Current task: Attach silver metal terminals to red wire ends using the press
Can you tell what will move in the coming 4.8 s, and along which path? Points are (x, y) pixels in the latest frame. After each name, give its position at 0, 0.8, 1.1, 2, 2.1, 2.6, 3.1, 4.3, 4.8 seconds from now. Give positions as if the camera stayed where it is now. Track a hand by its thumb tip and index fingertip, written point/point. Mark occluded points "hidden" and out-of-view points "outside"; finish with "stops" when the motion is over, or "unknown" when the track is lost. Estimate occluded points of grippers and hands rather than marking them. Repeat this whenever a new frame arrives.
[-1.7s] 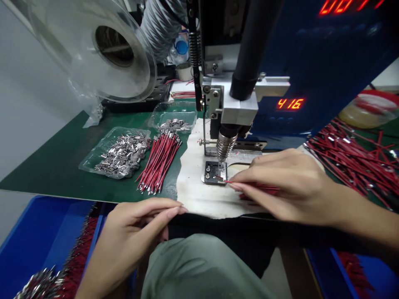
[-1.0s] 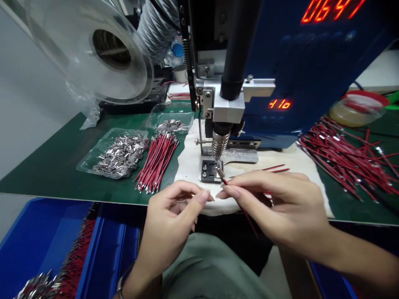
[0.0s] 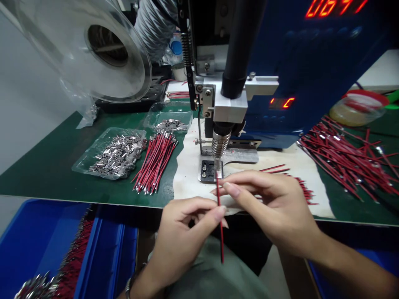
red wire with silver terminal: (220, 214) (155, 160) hidden hidden hidden hidden hidden hidden hidden
red wire: hidden hidden (249, 178) (229, 165) stops
silver metal terminal: hidden hidden hidden hidden (125, 151) (202, 154) (210, 158) (214, 163) (215, 163)
left hand: (222, 208)/(222, 223) (157, 157)/(145, 165) (122, 147)/(111, 147) (129, 148)/(123, 157) (124, 147)/(121, 152) (202, 153)/(200, 153) (208, 159)/(209, 154) (215, 160)/(206, 164) (215, 162)/(207, 165)
right hand: (224, 188)/(219, 192) (251, 180)/(241, 180) (251, 178)/(242, 184) (232, 164)/(232, 171) (230, 162)/(228, 168) (225, 164)/(220, 165) (226, 164)/(223, 165) (229, 163)/(229, 168) (228, 161)/(228, 167)

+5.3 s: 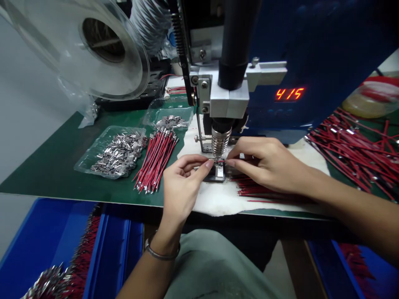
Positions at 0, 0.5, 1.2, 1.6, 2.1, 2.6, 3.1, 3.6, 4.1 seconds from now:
silver metal terminal: (215, 161) (215, 161) (215, 160) (214, 161) (213, 161) (214, 161) (214, 161) (213, 162) (155, 183)
left hand: (215, 160)/(207, 161) (214, 158)/(208, 161) (213, 158)/(209, 162) (213, 158)/(209, 163) (213, 159)/(208, 164) (214, 159)/(208, 164) (214, 158)/(208, 163) (211, 158)/(207, 163) (154, 181)/(149, 182)

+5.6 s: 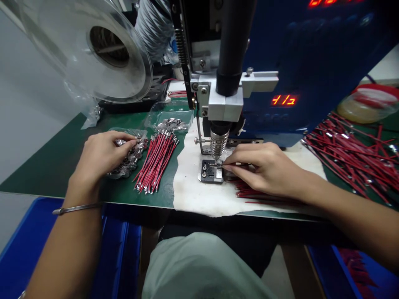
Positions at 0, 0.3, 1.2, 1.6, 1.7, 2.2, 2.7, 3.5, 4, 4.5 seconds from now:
silver metal terminal: hidden hidden (141, 142) (144, 148) (163, 158) (200, 154) (193, 163) (206, 165) stops
left hand: (135, 144)/(135, 143) (138, 144)/(136, 143) (142, 143)/(138, 144) (142, 151)/(140, 149) (161, 160)/(161, 158) (197, 152)/(193, 156) (195, 163)/(193, 166) (206, 166)/(206, 169) (208, 168)/(209, 168) (208, 167)/(210, 168)

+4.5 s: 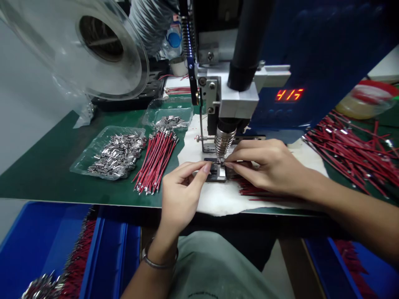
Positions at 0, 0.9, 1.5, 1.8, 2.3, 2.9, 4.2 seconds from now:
red wire: (231, 162) (230, 163) (230, 163) (231, 164) (232, 173) (196, 219) (175, 186)
silver metal terminal: (213, 164) (213, 165) (213, 165) (214, 164) (219, 174) (181, 206) (169, 156)
left hand: (211, 166)/(213, 166) (211, 167)/(213, 167) (211, 167)/(213, 167) (210, 167)/(213, 167) (195, 178)/(201, 179) (122, 183)/(125, 181) (154, 147)/(147, 153)
right hand: (231, 163)/(223, 168) (231, 163)/(224, 167) (231, 163)/(227, 169) (233, 165)/(228, 169) (237, 181)/(234, 182) (198, 221)/(192, 218) (165, 175)/(173, 181)

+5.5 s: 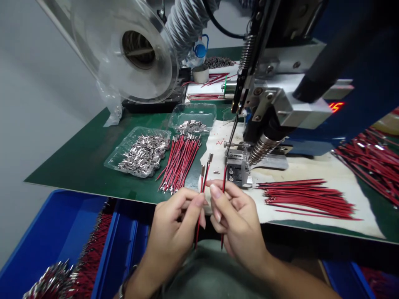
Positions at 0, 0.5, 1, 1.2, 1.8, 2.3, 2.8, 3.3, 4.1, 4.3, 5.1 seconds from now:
red wire: (223, 195) (227, 198) (232, 198) (233, 199) (232, 200) (232, 198) (234, 201) (226, 200) (246, 208) (246, 208) (254, 203)
pair of red wires with terminals: (202, 198) (208, 212) (210, 207) (209, 209) (208, 211) (212, 214) (213, 211) (211, 227) (223, 224) (223, 223) (226, 202)
red wire with silver terminal: hidden hidden hidden hidden hidden hidden hidden hidden (178, 153) (180, 153) (218, 200)
left hand: (203, 196)/(207, 215) (207, 203)/(215, 224) (207, 199)/(209, 216) (208, 198)/(206, 216) (213, 199)/(205, 217) (217, 199)/(208, 216) (218, 205)/(217, 217) (224, 212)/(219, 241) (179, 149)/(172, 155) (179, 149)/(172, 155) (219, 209)/(219, 217)
right hand: (210, 187)/(204, 191) (212, 194)/(206, 204) (212, 194)/(204, 202) (214, 194)/(204, 201) (213, 197)/(202, 205) (212, 197)/(203, 210) (215, 199)/(215, 220) (209, 205)/(207, 229) (220, 210)/(211, 226) (220, 209)/(213, 227) (222, 194)/(214, 209)

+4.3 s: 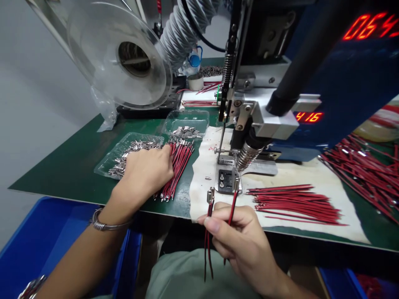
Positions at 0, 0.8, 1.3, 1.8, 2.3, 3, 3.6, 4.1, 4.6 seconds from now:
red wire: (231, 216) (239, 211) (238, 208) (241, 207) (240, 205) (239, 204) (236, 203) (239, 206) (242, 206)
pair of red wires with terminals: (208, 233) (212, 210) (212, 215) (214, 216) (217, 221) (215, 219) (212, 211) (212, 213) (214, 216)
red wire with silver terminal: (172, 159) (205, 208) (206, 210) (206, 216) (214, 221) (213, 219) (209, 211) (210, 213) (211, 216)
small bunch of red wires with terminals: hidden hidden hidden hidden hidden (173, 162) (179, 196) (197, 225) (202, 224)
left hand: (170, 155)/(165, 161) (206, 218)/(205, 226) (207, 216)/(210, 223) (210, 212)/(214, 215) (180, 174)/(177, 176) (174, 158)/(167, 165) (180, 190)/(183, 198) (202, 216)/(212, 223) (209, 218)/(213, 233)
right hand: (204, 218)/(199, 236) (208, 202)/(200, 218) (210, 201)/(207, 223) (216, 199)/(212, 222) (212, 201)/(207, 220) (212, 200)/(205, 215) (211, 195)/(204, 210) (211, 194)/(207, 207) (213, 194)/(208, 211)

